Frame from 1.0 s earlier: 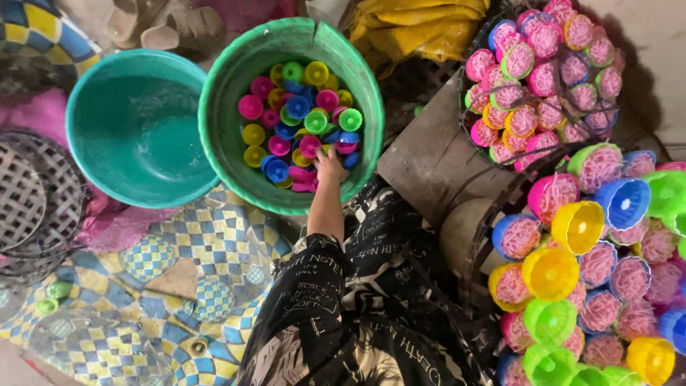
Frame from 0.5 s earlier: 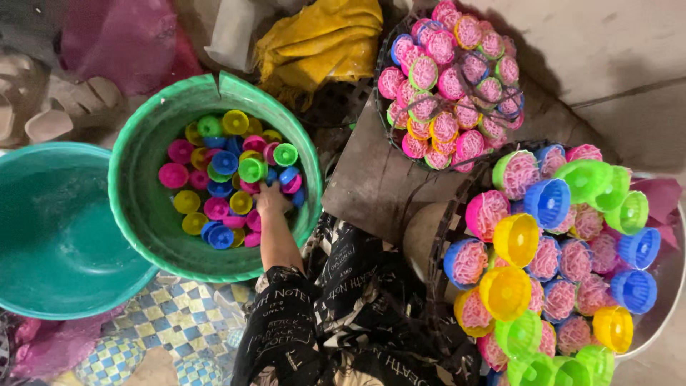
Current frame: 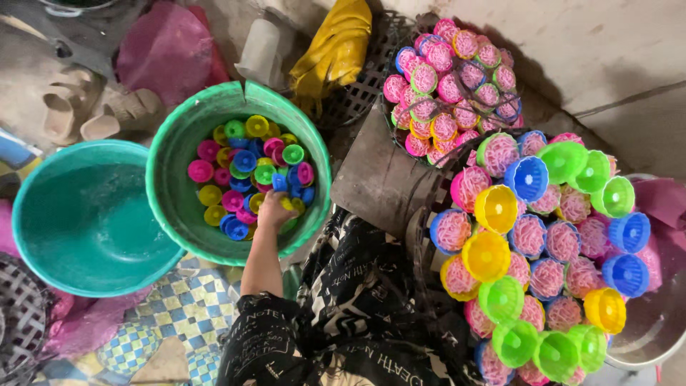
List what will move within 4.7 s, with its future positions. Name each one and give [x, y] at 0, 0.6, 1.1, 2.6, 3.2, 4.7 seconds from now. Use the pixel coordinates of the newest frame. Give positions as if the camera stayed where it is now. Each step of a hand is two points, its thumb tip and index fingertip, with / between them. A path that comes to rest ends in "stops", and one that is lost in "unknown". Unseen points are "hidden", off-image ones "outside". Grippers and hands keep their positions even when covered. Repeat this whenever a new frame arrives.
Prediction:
bunch of yellow and blue plastic molds: [281, 195] [357, 245] [636, 287] [609, 287] [575, 283] [570, 260]
pink plastic mold: hidden [378, 298] [596, 334] [639, 355] stops
blue plastic mold: hidden [399, 245] outside outside [538, 300] [577, 336]
green plastic mold: hidden [385, 250] [654, 297] [638, 305] [608, 293] [611, 274]
left hand: [302, 210]/[291, 186] [356, 296]/[364, 236] [597, 335]/[640, 245] [597, 315]/[624, 252] [565, 306]/[582, 238] [568, 291]/[584, 227]
right hand: [472, 299]/[468, 288] [562, 283]/[557, 256] [614, 328]/[594, 286] [667, 321]/outside [544, 282]/[546, 270] [602, 292]/[634, 259]

